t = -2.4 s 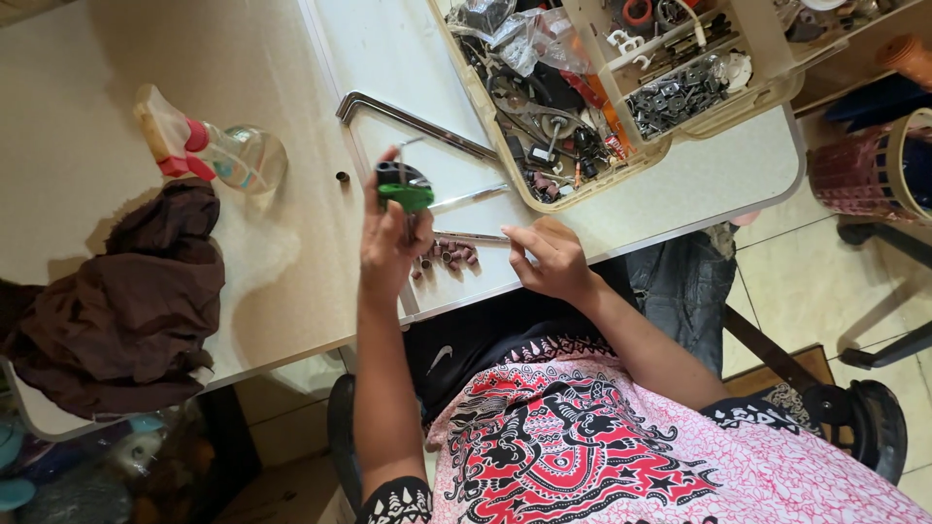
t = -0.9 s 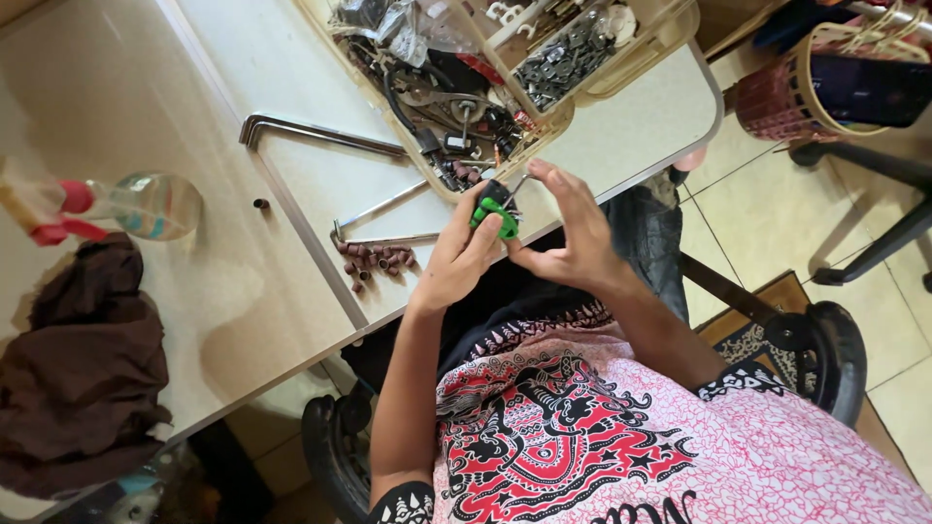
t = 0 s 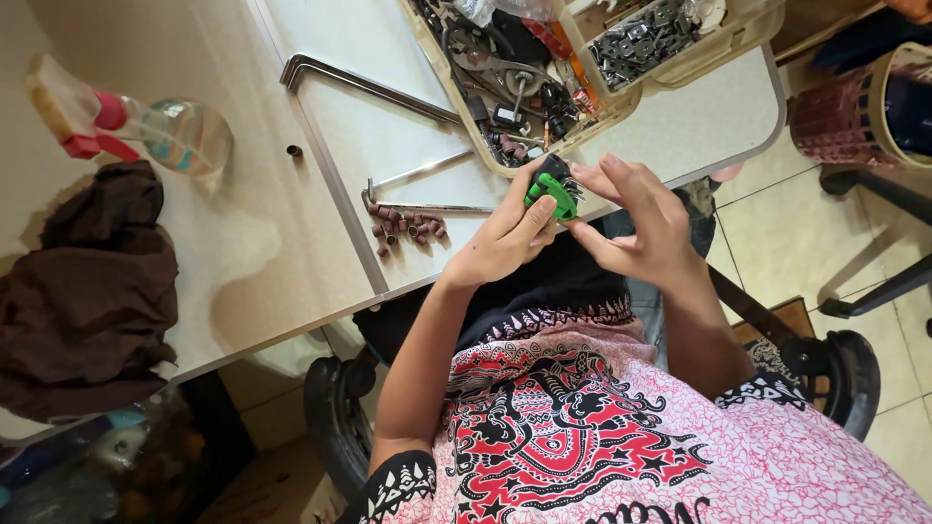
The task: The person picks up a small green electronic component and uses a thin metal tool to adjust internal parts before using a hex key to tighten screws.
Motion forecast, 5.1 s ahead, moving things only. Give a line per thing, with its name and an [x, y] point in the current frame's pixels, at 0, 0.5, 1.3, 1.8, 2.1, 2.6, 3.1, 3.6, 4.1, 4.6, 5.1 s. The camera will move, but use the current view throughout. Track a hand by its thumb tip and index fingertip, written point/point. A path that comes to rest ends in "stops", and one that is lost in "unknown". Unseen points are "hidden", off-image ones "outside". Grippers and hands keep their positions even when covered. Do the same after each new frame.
green and black hex key holder set: [552, 191] [544, 187] [567, 215] [608, 180] [613, 175] [617, 177] [609, 188] [615, 167] [551, 232] [330, 187] [315, 175]
left hand: [551, 201]/[561, 164] [548, 205]/[550, 160] [558, 246]/[552, 153] [578, 204]/[580, 173] [576, 203]/[583, 177] [593, 206]/[581, 177] [597, 220]/[590, 187] [598, 209]/[590, 180] [548, 256]/[560, 241] [284, 189]/[355, 230] [264, 181]/[341, 216]
right hand: [574, 222]/[606, 154] [569, 216]/[582, 167] [580, 254]/[575, 168] [592, 220]/[635, 146] [596, 212]/[640, 137] [605, 214]/[639, 131] [590, 221]/[632, 155] [588, 196]/[637, 136] [551, 268]/[574, 186] [499, 212]/[487, 189] [469, 207]/[451, 188]

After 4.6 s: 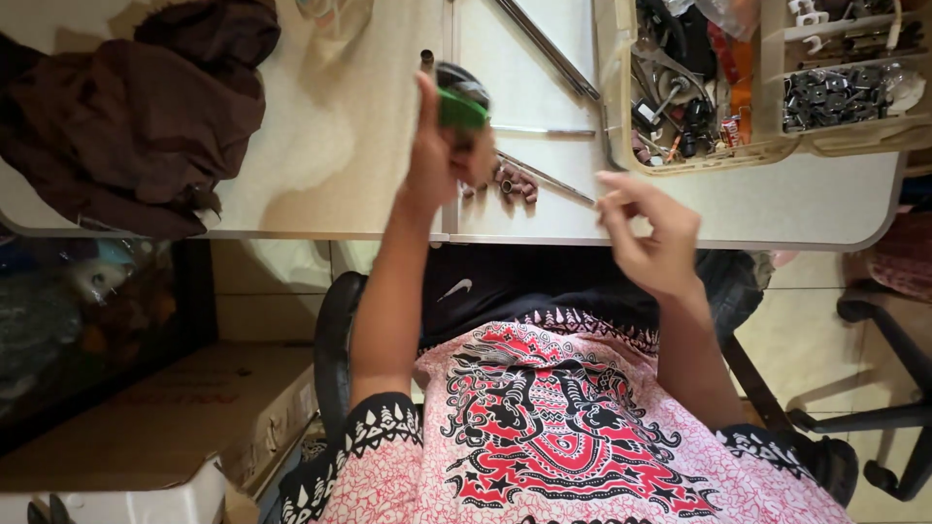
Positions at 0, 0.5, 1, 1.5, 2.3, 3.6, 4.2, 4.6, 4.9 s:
green and black hex key holder set: [460, 102] [436, 86] [446, 86] [463, 103] [532, 141] stops
long silver hex key: [537, 173] [536, 164] [543, 148] [676, 89] [632, 38] [638, 32] [616, 26] [646, 17] [629, 41]
left hand: [419, 82]/[459, 156] [387, 69]/[439, 138] [399, 63]/[447, 136] [430, 73]/[470, 141] [503, 116]/[552, 204] [511, 114]/[545, 210] [509, 118]/[547, 170] [511, 117]/[553, 167] [504, 115]/[541, 172]
right hand: [604, 200]/[607, 173] [565, 186]/[558, 159] [561, 177]/[561, 159] [649, 127]/[664, 111] [614, 44]/[611, 37] [598, 63]/[603, 62] [589, 61]/outside [622, 38]/outside [604, 70]/outside

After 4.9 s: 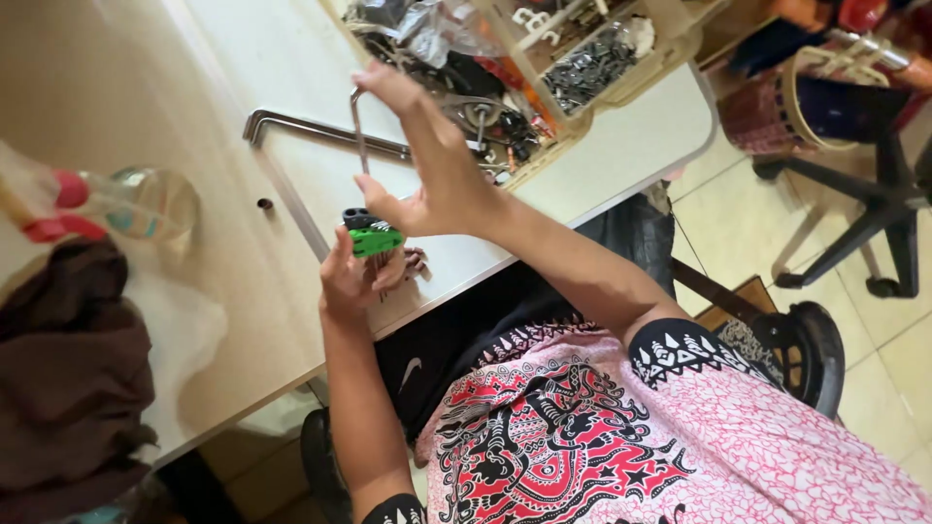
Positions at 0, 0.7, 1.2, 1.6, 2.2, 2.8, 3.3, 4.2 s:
green and black hex key holder set: [373, 234] [353, 237] [341, 242] [275, 262] [296, 260] [339, 258] [349, 258] [349, 255]
long silver hex key: [363, 153] [377, 261] [355, 269] [309, 280] [322, 283] [352, 286] stops
long silver hex key: hidden hidden hidden [372, 221] [313, 168] [336, 167] [311, 188] [297, 233]
left hand: [333, 228]/[400, 248] [304, 228]/[387, 253] [291, 235]/[376, 262] [224, 260]/[306, 284] [243, 252]/[327, 284] [291, 239]/[365, 284] [306, 239]/[385, 286] [306, 235]/[380, 284]
right hand: [364, 177]/[368, 82] [392, 254]/[358, 206] [386, 259]/[337, 217] [382, 229]/[352, 214] [345, 173]/[325, 159] [348, 153]/[338, 112] [339, 182]/[313, 124] [324, 221]/[296, 180]

